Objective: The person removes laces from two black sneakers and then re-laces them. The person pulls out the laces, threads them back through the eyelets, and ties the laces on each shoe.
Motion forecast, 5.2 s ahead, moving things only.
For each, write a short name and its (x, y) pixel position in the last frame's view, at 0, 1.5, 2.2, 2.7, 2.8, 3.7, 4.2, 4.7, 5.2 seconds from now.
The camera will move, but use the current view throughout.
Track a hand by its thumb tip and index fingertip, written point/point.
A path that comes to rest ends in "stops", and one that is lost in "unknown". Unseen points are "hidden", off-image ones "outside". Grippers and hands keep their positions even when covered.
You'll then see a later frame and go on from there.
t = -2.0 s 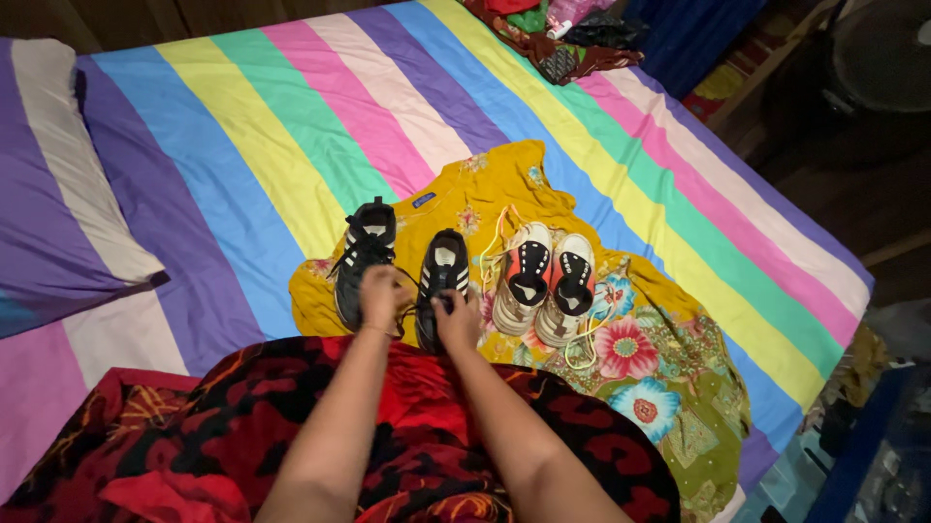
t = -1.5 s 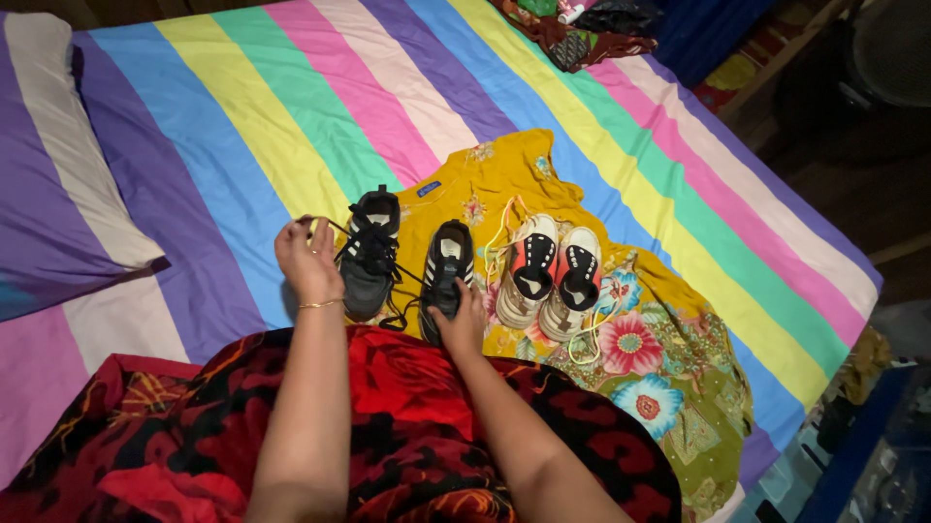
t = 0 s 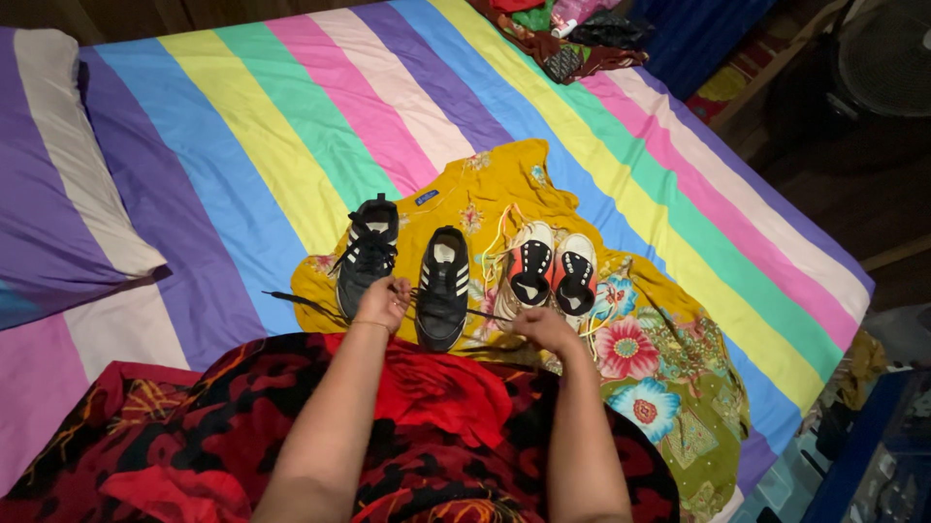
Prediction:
black shoelace: (439, 301) (401, 300) (400, 297) (404, 293) (405, 293) (406, 300) stops
left hand: (396, 275)/(398, 282) (441, 292)/(439, 290) (437, 296)/(435, 299) (446, 296)/(447, 294) (446, 292)/(446, 291) (450, 298)/(452, 297) (444, 302)/(449, 301) stops
right hand: (510, 325)/(514, 330) (459, 302)/(464, 295) (443, 291)/(465, 289) (457, 290)/(462, 296) (457, 291)/(462, 296) (467, 296)/(461, 302) stops

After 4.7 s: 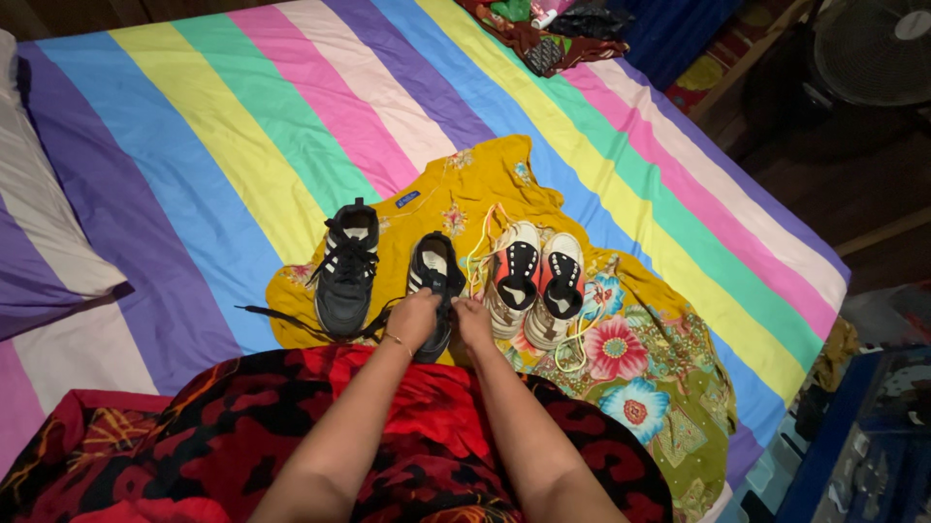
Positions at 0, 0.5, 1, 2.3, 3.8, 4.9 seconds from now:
black shoelace: (393, 305) (392, 305) (448, 299) (450, 305) (414, 298) (297, 276)
left hand: (431, 306)/(436, 304) (438, 304)/(434, 307) (441, 325)/(430, 282) (433, 303)/(401, 270) (409, 283)/(403, 281) (66, 271)/(90, 259)
right hand: (452, 297)/(446, 304) (448, 302)/(446, 301) (499, 284)/(497, 286) (534, 268)/(530, 260) (414, 297)/(424, 275) (392, 337)/(386, 310)

